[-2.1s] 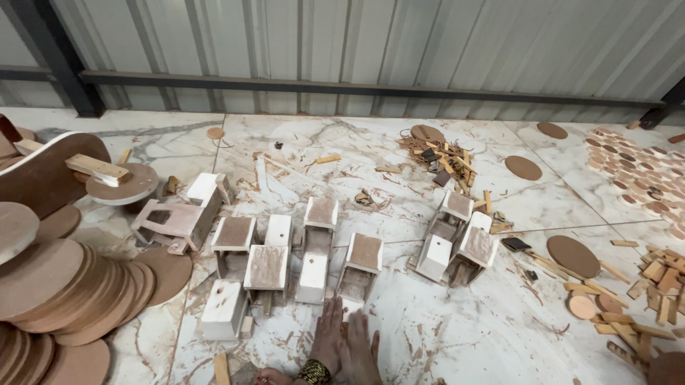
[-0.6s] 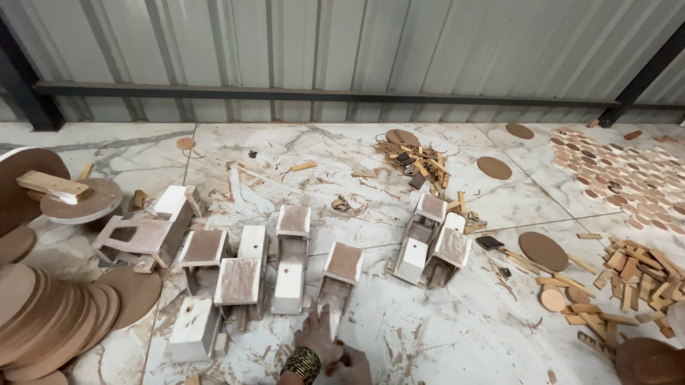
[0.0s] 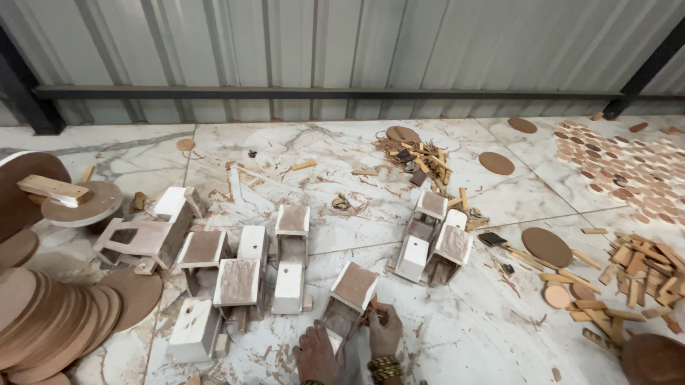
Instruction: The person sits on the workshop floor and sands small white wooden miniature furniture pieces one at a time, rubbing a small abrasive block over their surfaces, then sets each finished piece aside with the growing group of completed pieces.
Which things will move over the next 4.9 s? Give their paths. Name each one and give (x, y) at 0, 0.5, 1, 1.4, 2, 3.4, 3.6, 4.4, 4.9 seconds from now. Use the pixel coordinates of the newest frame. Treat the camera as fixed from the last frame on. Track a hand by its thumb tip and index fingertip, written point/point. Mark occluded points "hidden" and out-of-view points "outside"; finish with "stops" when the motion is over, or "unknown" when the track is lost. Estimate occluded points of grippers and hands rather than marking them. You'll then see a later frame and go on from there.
small orange-brown sandpaper piece: (374, 309) (374, 319) (357, 306) (364, 273) (348, 287) hidden hidden hidden hidden
left hand: (340, 352)/(314, 322) (331, 346)/(308, 323) (333, 342)/(307, 324) (340, 349)/(310, 323) (343, 348)/(313, 321) (332, 314)/(316, 308) (333, 316)/(322, 311) stops
right hand: (373, 307)/(373, 305) (377, 315)/(379, 309) (362, 309)/(361, 304) (360, 269)/(361, 267) (349, 290)/(352, 281) (337, 351)/(328, 352) (328, 380)/(324, 372) (322, 377)/(319, 369) (339, 364)/(333, 358)

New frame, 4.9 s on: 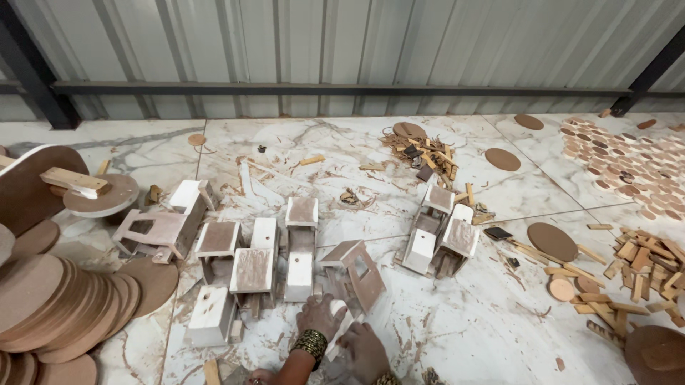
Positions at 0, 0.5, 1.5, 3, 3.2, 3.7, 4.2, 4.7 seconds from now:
white wooden toy tractor with brown roof: (347, 293) (350, 294) (371, 303) (355, 288) (357, 285) (354, 285) (339, 305) (335, 301)
small orange-brown sandpaper piece: hidden (380, 298) (392, 278) (370, 316) (365, 289) (378, 306) (378, 314) (344, 313)
left hand: (344, 309)/(330, 298) (350, 323)/(336, 308) (363, 339)/(354, 311) (362, 280)/(355, 289) (355, 279)/(358, 285) (367, 288)/(361, 280) (335, 299)/(329, 291) (336, 295)/(331, 304)
right hand: (348, 353)/(341, 347) (388, 294)/(388, 288) (400, 284)/(393, 280) (372, 331)/(367, 324) (369, 293)/(366, 290) (387, 322)/(385, 315) (385, 325)/(381, 319) (354, 314)/(352, 306)

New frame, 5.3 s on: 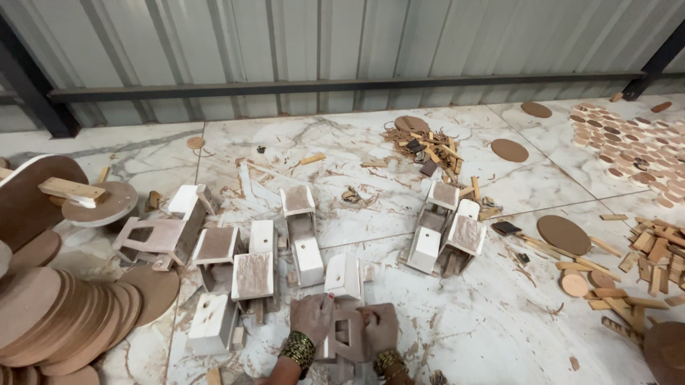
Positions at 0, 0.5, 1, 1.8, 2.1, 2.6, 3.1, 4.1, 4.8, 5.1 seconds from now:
white wooden toy tractor with brown roof: (341, 305) (343, 303) (340, 303) (346, 305) (326, 247) (272, 218) (275, 217) (274, 223) stops
white wooden toy tractor with brown roof: (433, 224) (433, 224) (433, 224) (433, 224) (433, 224) (433, 224) (433, 222) (379, 305) (384, 313) (379, 309)
small orange-brown sandpaper piece: (365, 315) (361, 316) (359, 331) (369, 346) (374, 327) (406, 296) (409, 238) (393, 320) (371, 286) (360, 291)
left hand: (332, 297)/(328, 308) (341, 296)/(337, 299) (335, 299)/(332, 303) (349, 310)/(348, 309) (340, 258)/(338, 246) (295, 213)/(278, 213) (296, 227)/(269, 209) (361, 319)/(328, 287) (368, 331)/(357, 310) (365, 329)/(358, 314)
right hand: (368, 312)/(360, 308) (368, 315)/(363, 311) (365, 331)/(362, 329) (368, 345)/(365, 340) (377, 329)/(375, 324) (409, 302)/(408, 294) (404, 254)/(411, 243) (405, 332)/(392, 323) (364, 304)/(359, 292) (359, 316)/(357, 300)

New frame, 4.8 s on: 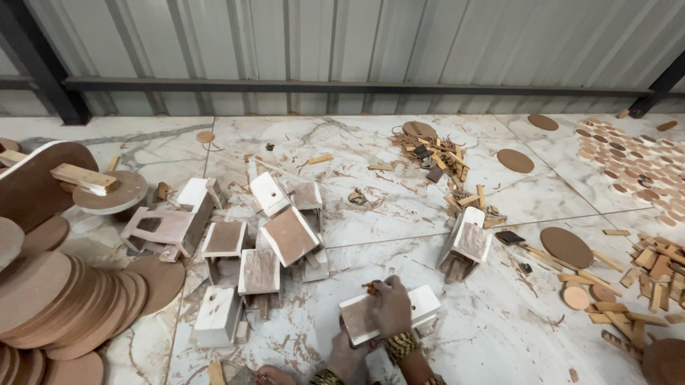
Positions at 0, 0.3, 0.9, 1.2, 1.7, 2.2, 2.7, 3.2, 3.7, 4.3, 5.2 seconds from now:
white wooden toy tractor with brown roof: (387, 315) (383, 311) (382, 309) (380, 308) (371, 313) (368, 307) (363, 302) (361, 308) (362, 309) (361, 304) (361, 301)
small orange-brown sandpaper piece: (374, 288) (363, 292) (342, 329) (387, 297) (387, 293) (351, 315) (354, 326) (383, 311) (383, 308) (359, 312) (365, 341)
left hand: (369, 332)/(359, 311) (366, 331)/(359, 315) (344, 320)/(342, 313) (325, 317)/(327, 313) (345, 302)/(361, 304) (342, 288)/(363, 293) (340, 286)/(355, 278) (344, 295)/(365, 297) (350, 298)/(366, 296) (341, 290)/(358, 288) (339, 289)/(340, 284)
right hand: (366, 305)/(362, 293) (361, 318)/(360, 301) (359, 330)/(357, 328) (397, 307)/(395, 301) (386, 308)/(384, 298) (363, 332)/(360, 324) (371, 333)/(367, 327) (383, 323)/(381, 319) (384, 313)/(383, 310) (372, 330)/(369, 322) (371, 346)/(369, 342)

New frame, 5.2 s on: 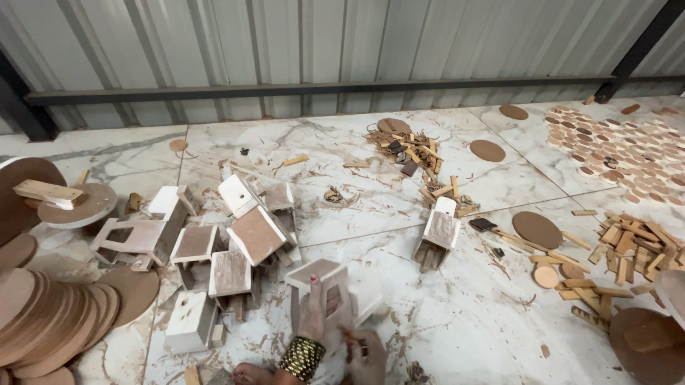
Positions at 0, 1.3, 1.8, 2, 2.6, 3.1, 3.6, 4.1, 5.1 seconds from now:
white wooden toy tractor with brown roof: (336, 295) (333, 313) (337, 316) (339, 316) (339, 312) (333, 312) (336, 318) (338, 326) (338, 340)
small orange-brown sandpaper piece: (347, 336) hidden hidden (342, 329) (370, 291) (361, 309) (331, 285) (340, 311) hidden
left hand: (317, 287)/(320, 282) (293, 308)/(299, 312) (294, 305)/(304, 311) (295, 307)/(300, 311) (294, 306)/(300, 311) (303, 283)/(282, 292) (304, 290)/(285, 296) (298, 310)/(295, 305) (285, 323)/(290, 332)
right hand: (353, 340)/(350, 337) (335, 314)/(343, 310) (341, 350)/(344, 337) (345, 357)/(344, 350) (363, 329)/(361, 300) (365, 306)/(363, 302) (329, 287)/(327, 286) (344, 307)/(340, 307) (309, 299)/(303, 293)

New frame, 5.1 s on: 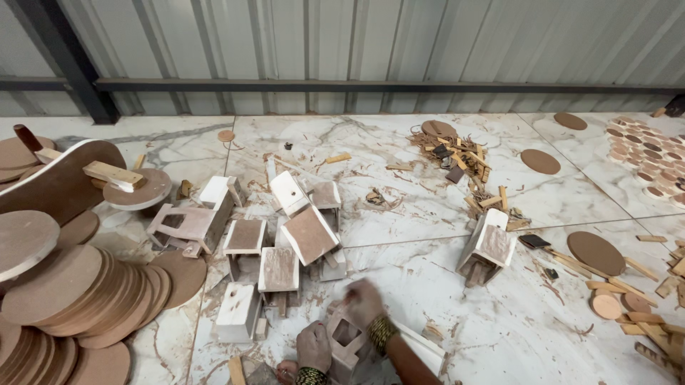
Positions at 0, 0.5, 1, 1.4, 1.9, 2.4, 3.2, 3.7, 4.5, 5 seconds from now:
white wooden toy tractor with brown roof: (371, 345) (373, 338) (368, 334) (373, 330) (373, 331) (375, 328) (375, 327) (367, 322) (378, 316) (378, 315)
small orange-brown sandpaper piece: hidden hidden hidden hidden hidden (418, 320) (439, 347) (428, 334) (426, 313) (421, 301)
left hand: (320, 322)/(324, 331) (318, 313)/(322, 323) (316, 312)/(321, 321) (326, 299)/(328, 307) (325, 297)/(324, 306) (327, 290)/(326, 298) (333, 280)/(326, 291) (335, 303)/(332, 297) (373, 346)/(370, 331) (372, 341)/(369, 323)
right hand: (345, 300)/(340, 294) (400, 323)/(397, 323) (390, 321)/(384, 321) (398, 320)/(393, 322) (394, 312)/(390, 310) (423, 324)/(418, 319) (443, 340)/(438, 333) (426, 323)/(421, 317) (419, 320)/(420, 319) (420, 312)/(417, 308)

